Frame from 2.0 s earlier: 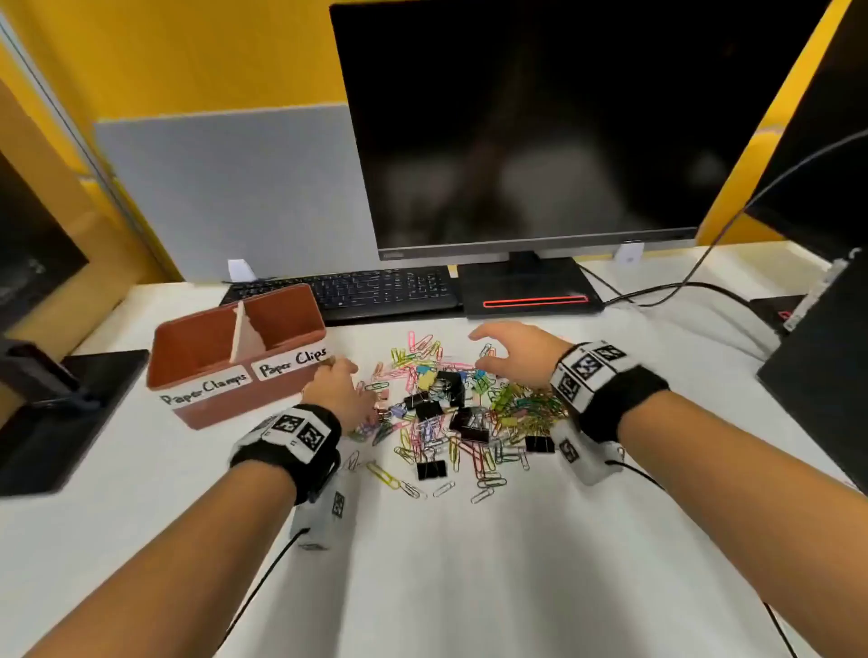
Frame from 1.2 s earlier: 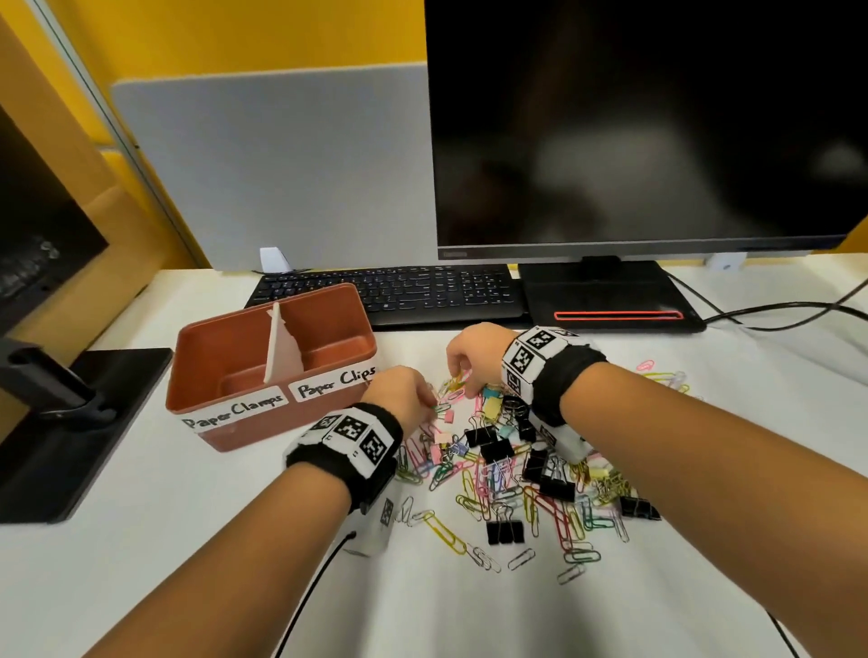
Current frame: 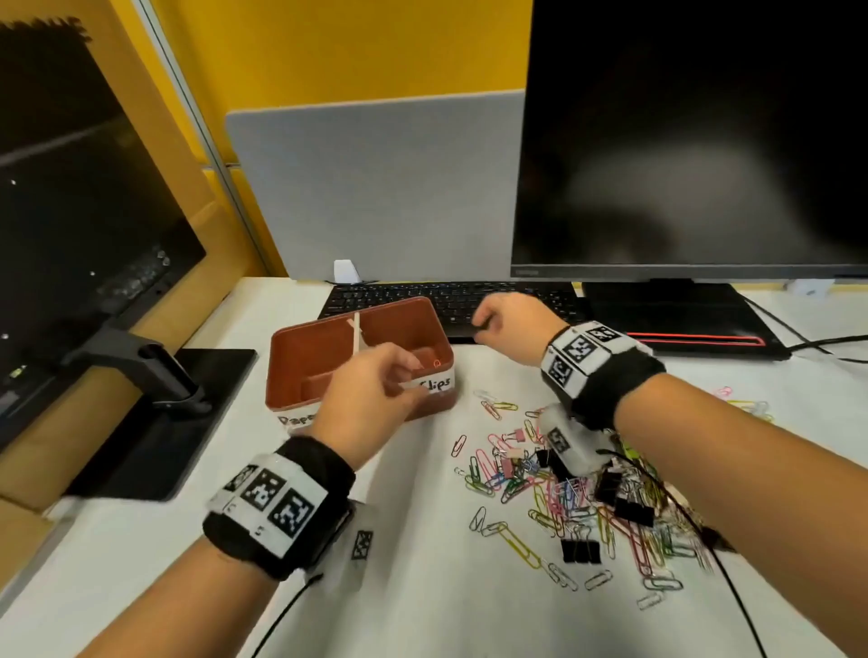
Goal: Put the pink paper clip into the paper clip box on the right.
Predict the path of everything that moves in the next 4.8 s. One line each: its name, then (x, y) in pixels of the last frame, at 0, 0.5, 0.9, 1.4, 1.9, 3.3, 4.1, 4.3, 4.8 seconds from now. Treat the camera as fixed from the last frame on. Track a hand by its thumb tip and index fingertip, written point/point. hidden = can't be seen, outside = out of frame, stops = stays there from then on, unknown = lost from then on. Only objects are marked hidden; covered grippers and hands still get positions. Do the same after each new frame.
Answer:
pink paper clips: (428, 343) (394, 365) (394, 365) (394, 365) hidden hidden hidden hidden hidden
green paper clip: hidden (475, 464) (487, 464) (472, 440) hidden hidden hidden hidden hidden
pink paper clip: hidden hidden (493, 422) (487, 362) hidden hidden hidden hidden hidden
large yellow paper clip: (519, 547) (519, 547) (519, 547) (519, 547) (519, 547) (519, 547) (487, 454) (450, 353) hidden
pale blue paper clip: hidden hidden hidden hidden hidden (565, 473) (528, 377) (462, 320) hidden
left hand: (428, 385)/(422, 366) (486, 484)/(480, 441) (480, 463)/(480, 455) (466, 440)/(463, 441) (429, 361)/(428, 331) (520, 495)/(525, 472) (478, 432)/(480, 438) (436, 363)/(430, 370) (419, 421)/(412, 405)
right hand: (472, 336)/(475, 325) (492, 415)/(484, 399) (500, 421)/(498, 410) (496, 360)/(494, 356) (443, 336)/(442, 322) (563, 477)/(557, 474) (535, 384)/(535, 381) (464, 323)/(463, 320) (448, 392)/(443, 379)

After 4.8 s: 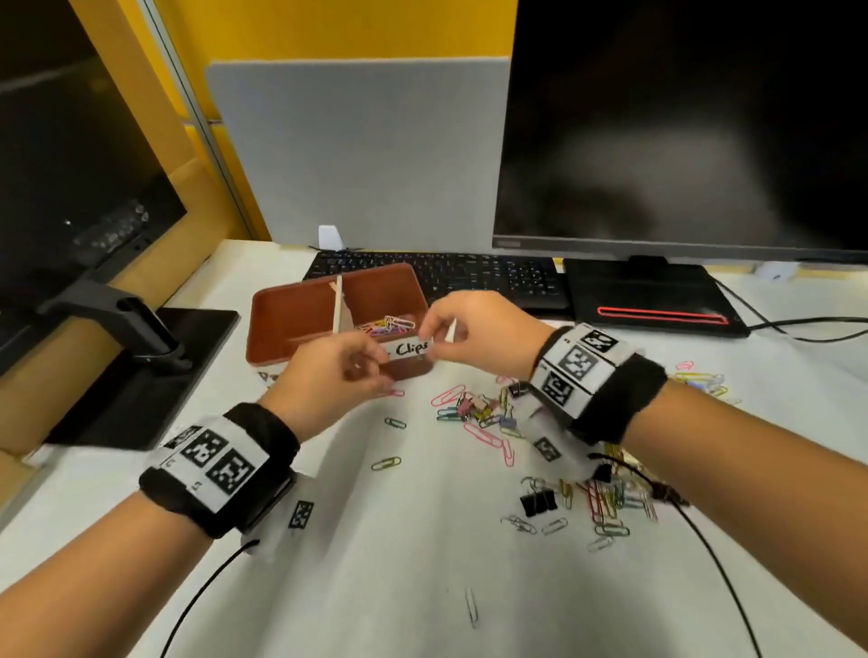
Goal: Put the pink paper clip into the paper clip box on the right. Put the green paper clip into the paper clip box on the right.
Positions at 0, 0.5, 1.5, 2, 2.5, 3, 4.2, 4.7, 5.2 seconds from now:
large pink paper clip: (483, 434) (483, 434) (483, 434) (483, 434) (472, 491) (458, 483) hidden hidden hidden
pink paper clip: (393, 392) (393, 392) (422, 419) (431, 419) (415, 417) (414, 422) hidden hidden hidden
left hand: (395, 380)/(390, 364) (383, 470)/(384, 465) (414, 420)/(405, 422) (422, 417)/(425, 414) (409, 420)/(404, 415) (407, 419)/(399, 416) (460, 398)/(458, 370) (454, 399)/(463, 396) (433, 395)/(442, 395)
right hand: (424, 352)/(420, 341) (474, 617)/(460, 604) (493, 455)/(493, 417) (508, 430)/(495, 432) (476, 473)/(452, 457) (466, 466)/(454, 453) (552, 314)/(540, 310) (544, 361)/(533, 350) (533, 376)/(537, 374)

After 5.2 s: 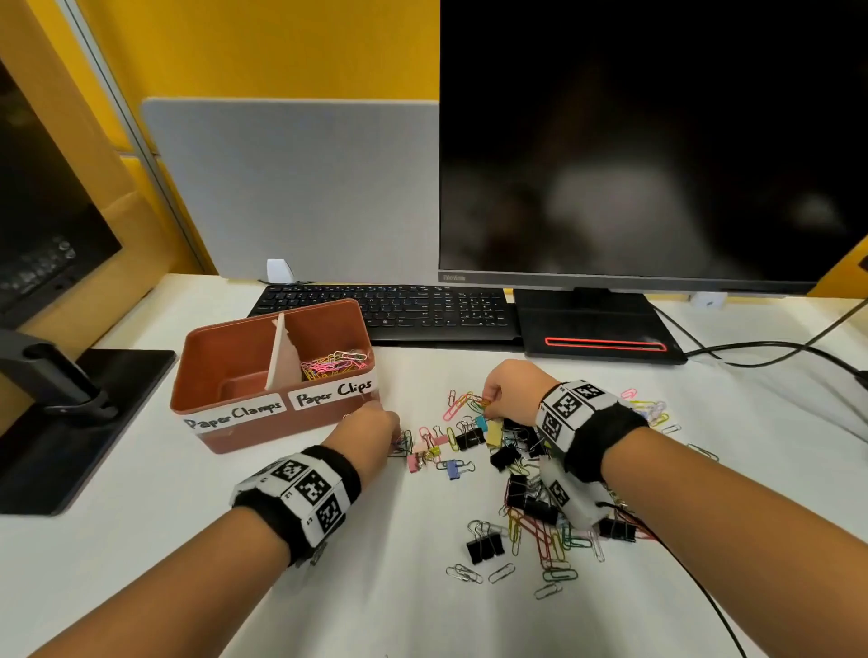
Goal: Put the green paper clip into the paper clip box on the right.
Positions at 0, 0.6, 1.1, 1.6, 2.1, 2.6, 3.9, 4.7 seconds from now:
green paper clips: (403, 442) (322, 323) hidden hidden hidden hidden hidden hidden
orange and pink paper clips: (475, 402) (356, 294) hidden hidden hidden hidden hidden hidden
pink paper clip bunch: hidden hidden hidden hidden hidden (411, 422) hidden (423, 447)
pink paper clip bunch: hidden hidden hidden (451, 412) (455, 414) (443, 429) hidden (443, 432)
left hand: (380, 435)/(391, 434) (318, 331)/(319, 326) (377, 378)/(386, 361) (415, 435)/(441, 426) (417, 431)/(425, 421) (402, 423)/(405, 426) (425, 452)/(433, 455) (414, 447)/(419, 449)
right hand: (482, 410)/(487, 408) (365, 306)/(365, 301) (449, 358)/(427, 353) (460, 410)/(449, 404) (466, 414)/(460, 411) (453, 438)/(438, 426) (459, 423)/(462, 411) (455, 435)/(441, 425)

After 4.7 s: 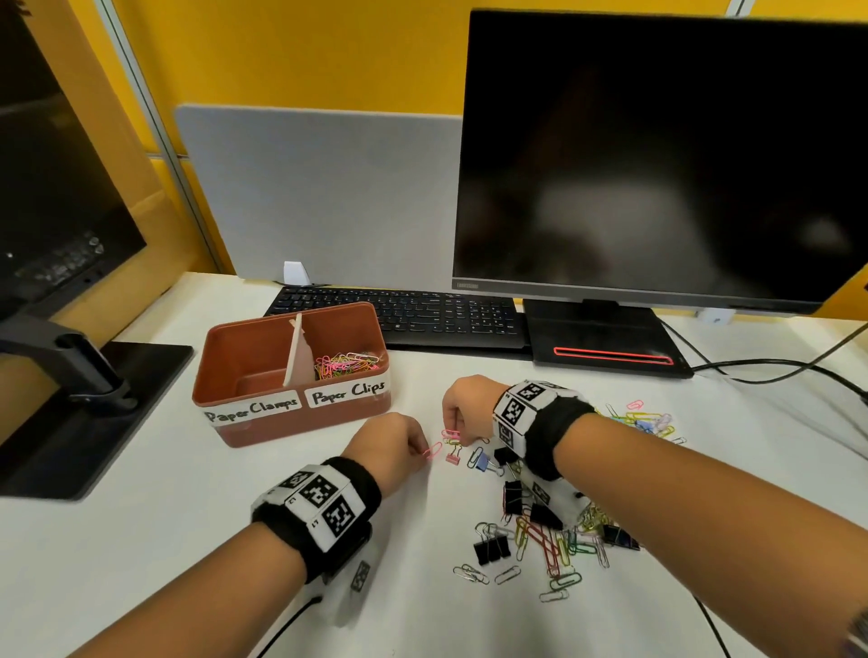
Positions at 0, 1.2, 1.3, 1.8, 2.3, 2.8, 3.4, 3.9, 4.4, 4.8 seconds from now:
pink paper clip bunch: (433, 449) (483, 433) (486, 431) (497, 439) (485, 425) (474, 412) hidden hidden hidden hidden
pink paper clip bunch: (452, 436) (560, 405) (562, 406) (563, 402) (556, 406) (554, 394) hidden hidden hidden hidden
black binder clip: (491, 549) (491, 549) (491, 549) (491, 549) (491, 549) (491, 549) (491, 549) (492, 549) (438, 455) (429, 443)
left hand: (424, 448)/(429, 450) (470, 416)/(478, 415) (473, 413)/(486, 407) (492, 440)/(496, 430) (491, 426)/(492, 428) (469, 417)/(472, 415) (310, 329)/(321, 311) (506, 549)/(484, 497) (459, 481)/(456, 437) (555, 598)/(531, 486)
right hand: (464, 438)/(450, 428) (563, 408)/(555, 402) (566, 408)/(557, 402) (570, 402)/(559, 397) (565, 405)/(550, 401) (561, 395)/(548, 393) (338, 341)/(337, 324) (515, 503)/(509, 491) (560, 529)/(546, 496) (589, 584)/(555, 484)

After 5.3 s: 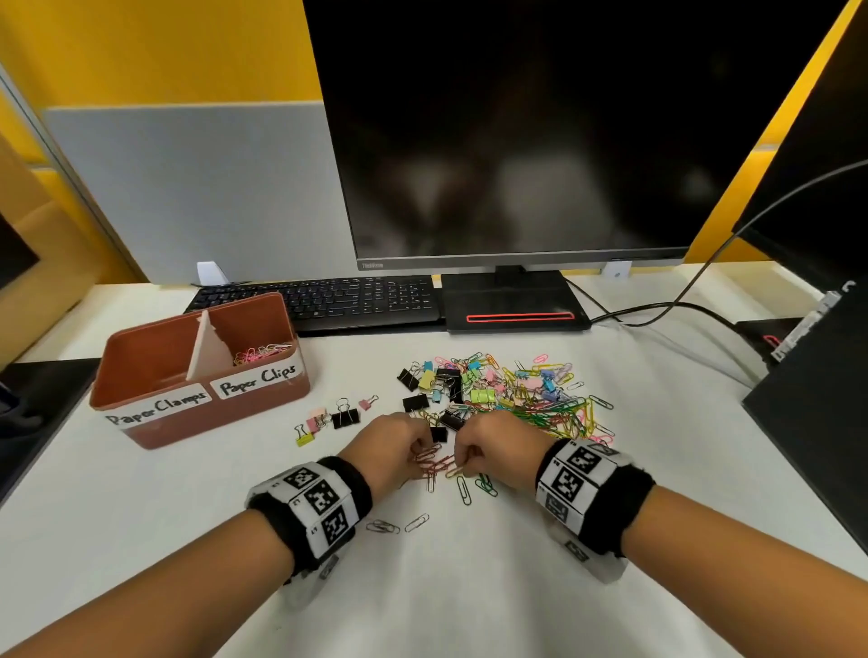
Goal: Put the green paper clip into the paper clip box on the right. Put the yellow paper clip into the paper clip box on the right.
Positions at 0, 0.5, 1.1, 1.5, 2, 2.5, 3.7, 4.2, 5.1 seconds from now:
red and yellow paper clips: (445, 468) (440, 463) (246, 328) hidden hidden hidden hidden hidden hidden
small mixed paper clip bunch: hidden hidden hidden hidden (395, 486) (405, 475) (427, 479) (414, 472) (392, 460)
red and pink paper clip bunch: hidden hidden hidden hidden (442, 466) (416, 479) (468, 468) (466, 465) (441, 462)
left hand: (421, 466)/(430, 446) (421, 452)/(424, 450) (231, 332)/(231, 325) (339, 460)/(336, 409) (393, 508)/(388, 463) (391, 470)/(396, 469) (420, 472)/(426, 465) (423, 472)/(426, 470) (385, 451)/(385, 454)
right hand: (461, 467)/(456, 461) (460, 455)/(452, 451) (248, 319)/(247, 310) (336, 409)/(328, 380) (454, 493)/(423, 446) (422, 469)/(421, 467) (474, 468)/(461, 448) (473, 468)/(470, 458) (441, 467)/(433, 451)

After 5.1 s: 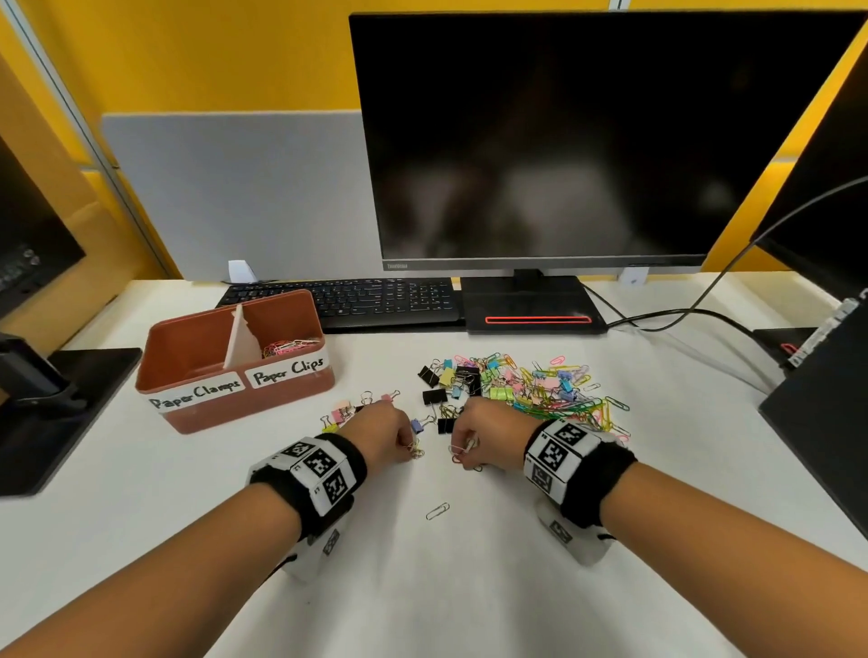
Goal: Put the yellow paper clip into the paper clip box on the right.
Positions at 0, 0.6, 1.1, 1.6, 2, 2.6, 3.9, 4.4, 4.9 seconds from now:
small mixed paper clip bunch: (414, 452) (439, 475) (454, 507) (447, 482) (425, 515) (408, 504) hidden hidden hidden
red and pink paper clip bunch: (461, 454) (465, 457) (466, 456) (541, 492) (571, 551) (572, 507) hidden hidden hidden
left hand: (408, 443)/(407, 446) (434, 472)/(434, 468) (446, 501)/(449, 489) (445, 471)/(443, 470) (426, 501)/(424, 487) (402, 489)/(406, 481) (264, 315)/(288, 296) (486, 407)/(496, 377) (454, 450)/(466, 429)
right hand: (461, 460)/(453, 445) (471, 463)/(467, 452) (473, 466)/(467, 454) (543, 502)/(538, 495) (578, 554)/(571, 538) (570, 505)/(563, 488) (284, 328)/(277, 306) (530, 381)/(515, 383) (532, 457)/(503, 409)

